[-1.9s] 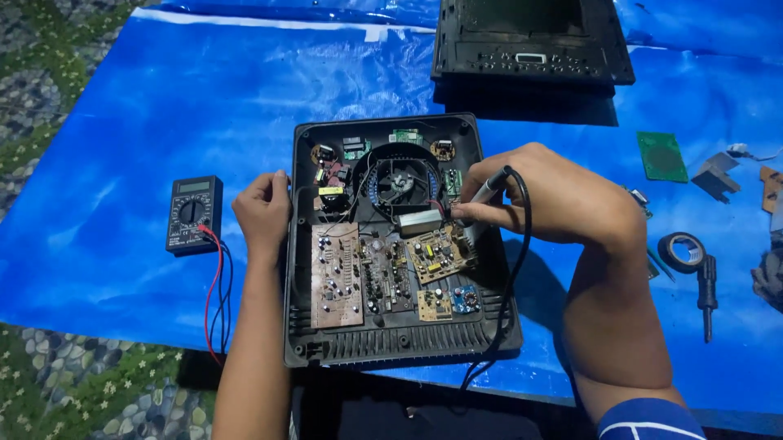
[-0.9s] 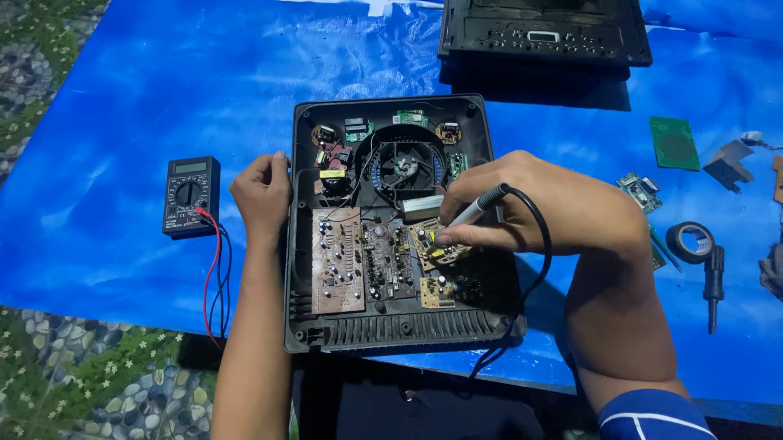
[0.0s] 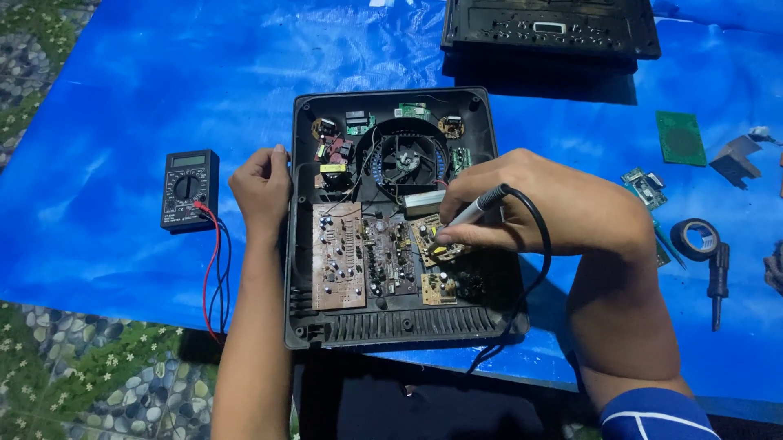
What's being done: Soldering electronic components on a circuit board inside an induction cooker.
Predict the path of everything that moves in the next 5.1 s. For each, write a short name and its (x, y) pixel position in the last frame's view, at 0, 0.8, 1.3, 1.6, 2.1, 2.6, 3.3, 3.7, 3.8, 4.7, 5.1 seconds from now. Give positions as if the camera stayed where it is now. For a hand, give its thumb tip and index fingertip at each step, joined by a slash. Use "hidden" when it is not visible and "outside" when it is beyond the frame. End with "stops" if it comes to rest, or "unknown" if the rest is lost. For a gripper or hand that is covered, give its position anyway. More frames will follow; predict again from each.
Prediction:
gray corded soldering iron: (471, 213) (469, 211) (476, 207) (500, 197) (504, 190) (505, 186) (505, 183) (504, 179) stops
right hand: (447, 245)/(454, 230) (445, 243)/(445, 226) (449, 240)/(451, 223) (477, 225)/(477, 203) (488, 215)/(491, 199) (481, 209)/(489, 194) (479, 206)/(487, 189) stops

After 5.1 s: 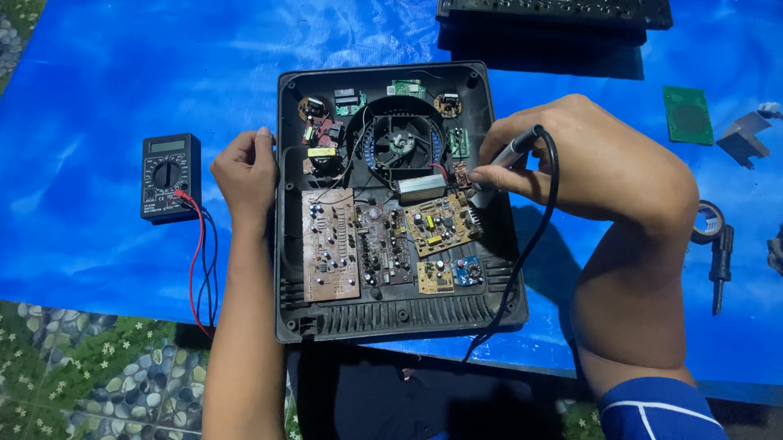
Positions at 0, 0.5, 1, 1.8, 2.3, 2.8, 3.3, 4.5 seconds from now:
right hand: (483, 187)/(489, 168) (486, 189)/(488, 168) (485, 188)/(488, 171) (482, 189)/(492, 176) (488, 186)/(488, 186) stops

